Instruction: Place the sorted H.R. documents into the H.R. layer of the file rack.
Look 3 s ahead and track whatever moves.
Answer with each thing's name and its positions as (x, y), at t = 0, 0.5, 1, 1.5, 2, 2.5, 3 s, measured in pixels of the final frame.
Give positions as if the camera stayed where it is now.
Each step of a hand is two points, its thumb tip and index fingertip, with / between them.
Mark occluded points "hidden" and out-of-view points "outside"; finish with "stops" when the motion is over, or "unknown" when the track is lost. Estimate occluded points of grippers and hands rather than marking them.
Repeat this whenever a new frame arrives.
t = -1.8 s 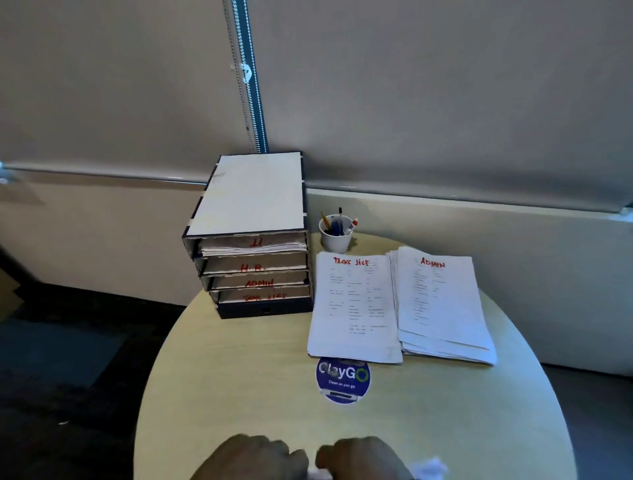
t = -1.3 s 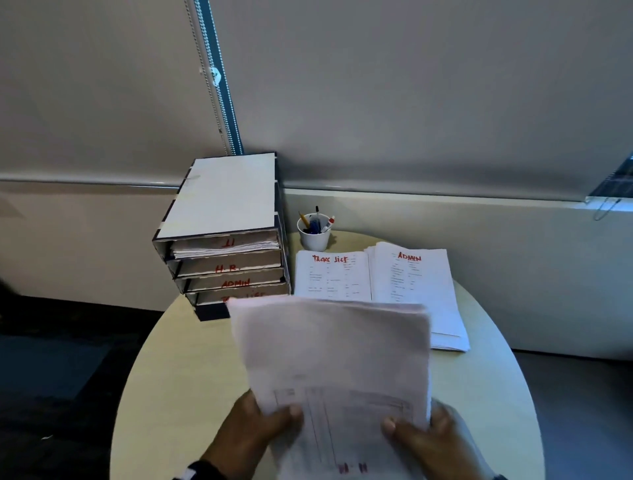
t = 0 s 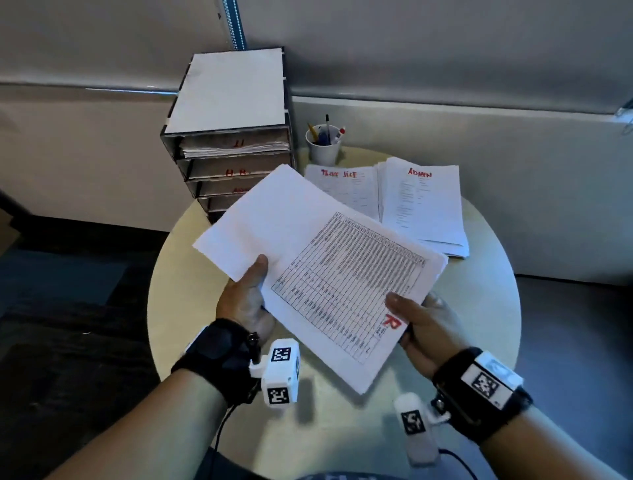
H.R. paper stack: (321, 275) (327, 298) (334, 312) (335, 304) (340, 268) (333, 242) (272, 257)
left hand: (267, 258)/(276, 257) (251, 294)/(255, 273) (258, 326)/(260, 324) (261, 321)/(262, 306) (264, 239)/(226, 214) (304, 296)/(298, 275) (251, 271)/(250, 280)
right hand: (385, 302)/(385, 288) (410, 288)/(414, 288) (415, 324)/(408, 310) (418, 314)/(405, 298) (385, 282)/(393, 280) (368, 284)/(372, 284) (333, 313)/(326, 301)

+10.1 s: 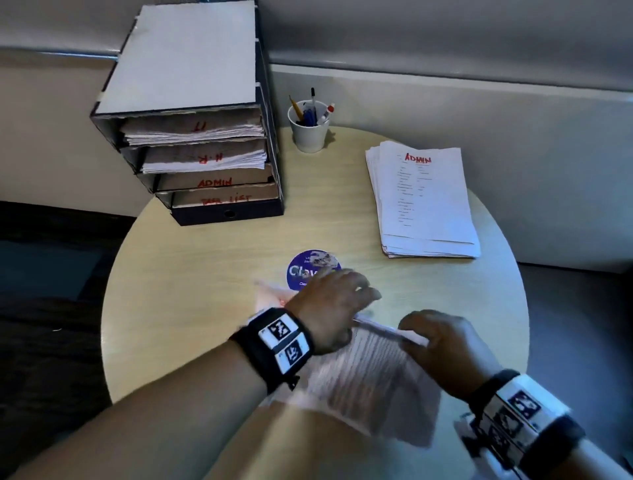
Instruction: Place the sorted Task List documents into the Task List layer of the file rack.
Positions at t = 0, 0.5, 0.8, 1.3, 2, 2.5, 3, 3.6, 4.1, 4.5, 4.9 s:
Task List paper stack: (356, 376) (329, 302) (324, 301) (327, 329) (352, 335) (319, 274) (347, 325) (341, 283) (360, 333) (346, 380) (359, 344)
left hand: (344, 331)/(369, 295) (295, 293)/(292, 270) (276, 287)/(287, 256) (288, 304)/(293, 255) (293, 293)/(305, 243) (285, 303)/(273, 269) (317, 349)/(304, 316) (289, 287)/(292, 271) (270, 346)/(259, 318) (258, 402)/(254, 389) (264, 323)/(270, 314)
right hand: (402, 346)/(402, 341) (405, 341)/(399, 295) (368, 315)/(372, 266) (380, 328)/(354, 283) (443, 368)/(377, 311) (402, 312)/(404, 308) (376, 345)/(383, 322) (408, 317)/(401, 286) (456, 333)/(454, 326) (437, 384)/(429, 369) (463, 358)/(452, 356)

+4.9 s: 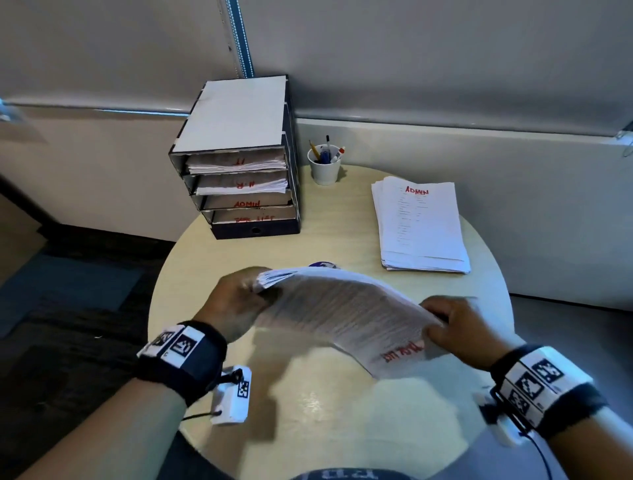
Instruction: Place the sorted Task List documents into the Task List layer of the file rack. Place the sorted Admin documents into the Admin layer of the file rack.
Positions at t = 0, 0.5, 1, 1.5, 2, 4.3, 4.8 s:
Task List paper stack: (346, 315) (349, 283) (326, 275) (292, 324) (250, 288) (246, 216) (246, 216)
Admin paper stack: (420, 225) (420, 225) (420, 225) (420, 225) (420, 225) (411, 216) (395, 232)
left hand: (276, 293)/(281, 287) (289, 263)/(260, 233) (286, 320)/(275, 302) (268, 326)/(265, 320) (222, 261)/(225, 272) unknown
right hand: (430, 333)/(420, 330) (386, 309)/(385, 296) (350, 324)/(358, 317) (324, 358)/(324, 346) (280, 318)/(288, 308) (445, 244)/(470, 257) (427, 272)/(434, 267)

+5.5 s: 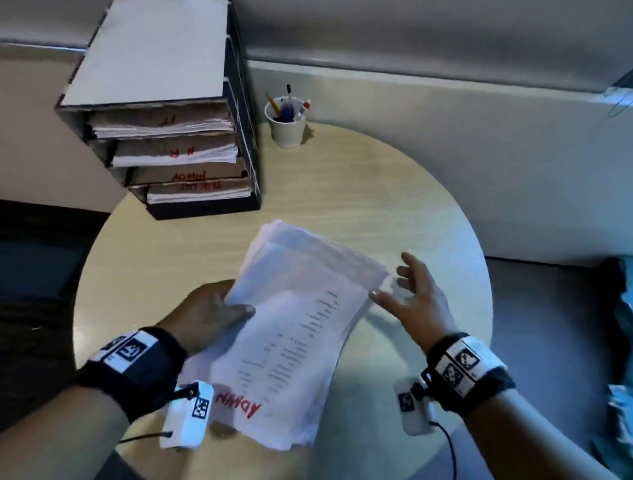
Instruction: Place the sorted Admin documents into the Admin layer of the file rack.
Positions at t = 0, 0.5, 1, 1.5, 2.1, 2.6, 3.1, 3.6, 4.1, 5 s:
Admin paper stack: (287, 335) (277, 253) (236, 351) (208, 303) (273, 328) (242, 398) (275, 401) (305, 282) (285, 232) (290, 353)
left hand: (257, 310)/(256, 310) (208, 270)/(208, 241) (193, 359)/(195, 311) (165, 292)/(174, 276) (114, 306)/(147, 267) (150, 386)/(161, 344) (199, 364)/(202, 342) (167, 283)/(141, 195) (203, 315)/(198, 282) (244, 351)/(246, 339)
right hand: (364, 295)/(394, 254) (327, 288)/(336, 272) (278, 369)/(288, 352) (297, 368)/(307, 340) (388, 353)/(389, 316) (348, 451)/(364, 385) (392, 384)/(380, 372) (358, 332)/(363, 289) (332, 316)/(347, 327) (320, 371)/(327, 360)

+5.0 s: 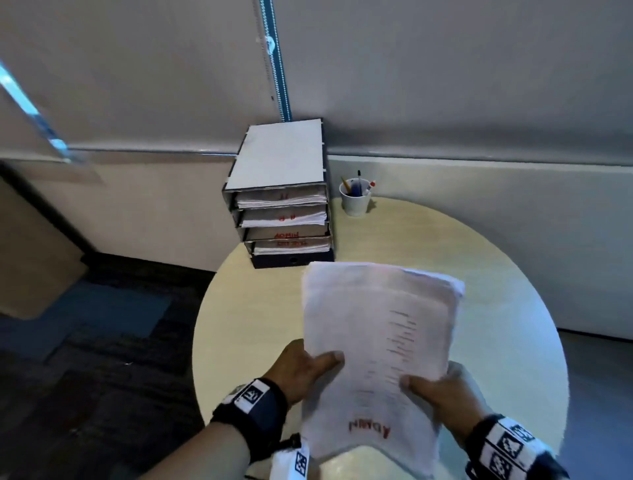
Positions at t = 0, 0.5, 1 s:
Admin paper stack: (378, 361) (303, 332) (298, 291)
left hand: (344, 354)/(340, 351) (271, 318)/(273, 315) (259, 274)/(260, 263)
right hand: (399, 386)/(404, 379) (350, 366)/(348, 356) (333, 326)/(333, 317)

